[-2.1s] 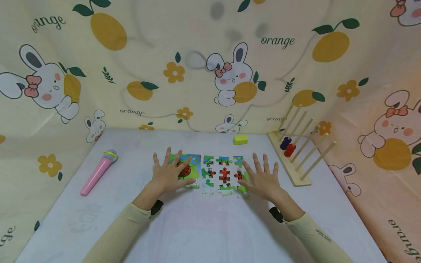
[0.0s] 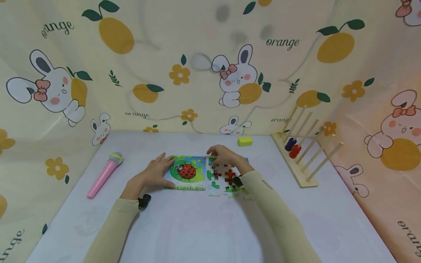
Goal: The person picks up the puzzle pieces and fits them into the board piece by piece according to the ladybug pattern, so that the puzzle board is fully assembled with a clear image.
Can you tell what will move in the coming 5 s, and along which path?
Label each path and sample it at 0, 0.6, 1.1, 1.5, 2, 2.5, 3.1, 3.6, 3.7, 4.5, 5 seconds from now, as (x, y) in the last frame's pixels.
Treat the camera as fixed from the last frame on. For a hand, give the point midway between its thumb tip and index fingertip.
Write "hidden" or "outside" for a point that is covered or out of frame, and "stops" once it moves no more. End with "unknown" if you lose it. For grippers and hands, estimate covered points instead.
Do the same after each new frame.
green corner puzzle piece: (212, 161) (213, 160) (213, 160) (211, 159) (189, 158) (177, 161) stops
right hand: (213, 159) (215, 160) (216, 161) (215, 158) (193, 155) (183, 162) (183, 163) (186, 175) (185, 175) unknown

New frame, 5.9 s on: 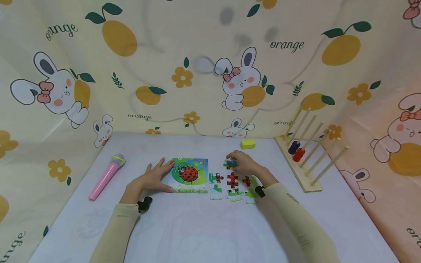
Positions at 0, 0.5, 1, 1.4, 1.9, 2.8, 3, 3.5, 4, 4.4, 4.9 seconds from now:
blue-green edge puzzle piece: (230, 164) (230, 164) (230, 164) (231, 164) (205, 161) (189, 163) stops
right hand: (233, 164) (235, 164) (235, 164) (234, 162) (208, 158) (193, 163) (192, 163) (191, 163) (191, 163) (190, 163) (188, 175)

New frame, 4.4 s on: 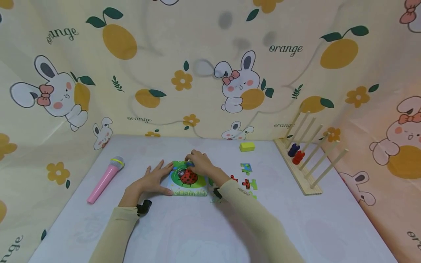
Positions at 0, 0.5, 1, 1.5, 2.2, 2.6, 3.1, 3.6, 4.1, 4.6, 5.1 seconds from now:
blue corner puzzle piece: (246, 168) (246, 168) (246, 168) (246, 168) (246, 168) (246, 168) (246, 167) (246, 166) (246, 166) (212, 162) (201, 165)
right hand: (190, 165) (187, 177) unknown

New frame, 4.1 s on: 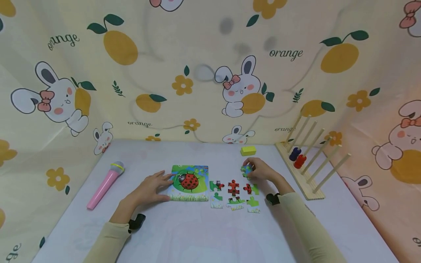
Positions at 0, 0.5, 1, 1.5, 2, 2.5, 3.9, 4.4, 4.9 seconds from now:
blue corner puzzle piece: (247, 170) (212, 166) (201, 169) stops
right hand: (248, 170) (215, 166) (205, 168) (203, 172) (202, 172) (201, 173) (200, 174) (200, 173) (190, 186)

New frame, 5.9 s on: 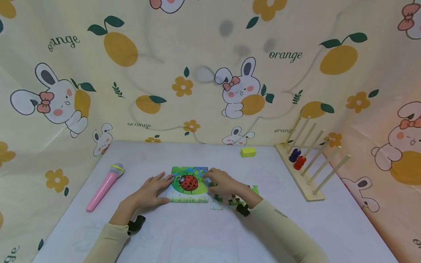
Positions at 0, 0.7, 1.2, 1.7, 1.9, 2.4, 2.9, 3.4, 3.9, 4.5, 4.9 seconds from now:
ladybug head puzzle piece: hidden (215, 186) (216, 186) (216, 186) (215, 185) (215, 185) (205, 177) (180, 178) (179, 181) stops
right hand: (208, 184) (219, 185) (219, 186) (219, 186) (219, 185) (219, 184) (207, 177) (186, 177) (186, 182) (183, 184) (182, 180)

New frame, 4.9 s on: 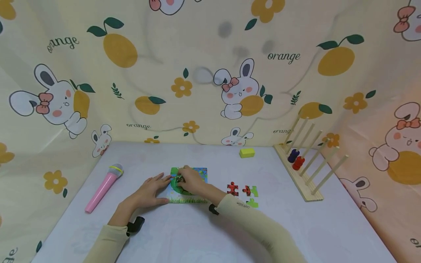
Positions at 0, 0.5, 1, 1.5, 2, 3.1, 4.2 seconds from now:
right hand: (181, 180) (182, 196) unknown

